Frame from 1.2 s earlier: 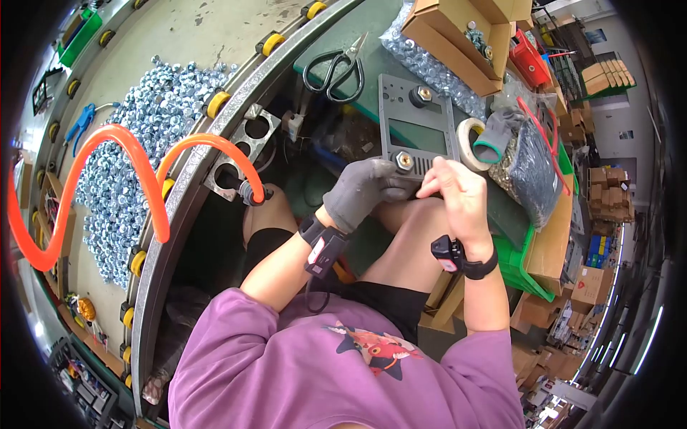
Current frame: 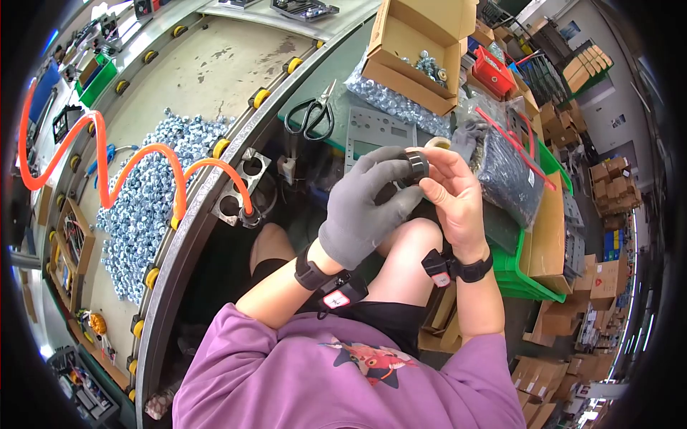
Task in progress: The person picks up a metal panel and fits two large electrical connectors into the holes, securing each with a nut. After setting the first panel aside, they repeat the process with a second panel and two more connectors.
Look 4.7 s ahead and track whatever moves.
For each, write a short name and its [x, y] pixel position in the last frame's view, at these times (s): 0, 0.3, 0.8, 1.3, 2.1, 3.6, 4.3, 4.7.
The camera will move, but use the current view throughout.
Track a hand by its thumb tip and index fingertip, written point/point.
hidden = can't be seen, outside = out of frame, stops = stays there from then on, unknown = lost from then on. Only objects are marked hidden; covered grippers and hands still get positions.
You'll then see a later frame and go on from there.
grey metal panel with holes: [380, 142] [380, 142] [380, 142] [380, 142] [380, 142] [380, 142] [372, 160] [379, 160]
black connector with brass core: [413, 166] [422, 166] [411, 145] [399, 137] [390, 135] [400, 192] [402, 199] [404, 193]
left hand: [411, 194]/[411, 166] [418, 183]/[420, 163] [389, 137]/[409, 141] [390, 139]/[401, 139] [388, 148]/[388, 144] [399, 210]/[401, 205] [394, 219]/[401, 201] [385, 198]/[406, 198]
right hand: [429, 174]/[423, 149] [434, 142]/[423, 158] [427, 146]/[451, 114] [428, 149]/[445, 122] [430, 143]/[429, 135] [399, 211]/[405, 201] [404, 217]/[407, 208] [404, 215]/[409, 206]

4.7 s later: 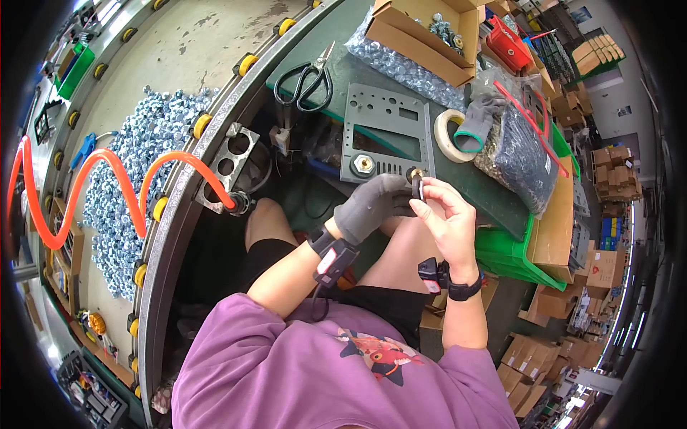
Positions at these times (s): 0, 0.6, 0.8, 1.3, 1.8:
grey metal panel with holes: [386, 136] [396, 131] [398, 131] [388, 135] [391, 123]
black connector with brass core: [415, 177] [430, 182] [429, 188] [437, 194] [441, 183]
left hand: [393, 181]/[416, 181] [412, 202]/[425, 197] [412, 209]/[427, 204] [421, 226]/[435, 208] [424, 218]/[436, 202]
right hand: [415, 203]/[420, 191] [433, 195]/[438, 182] [435, 200]/[437, 178] [453, 192]/[464, 181] [466, 233]/[466, 201]

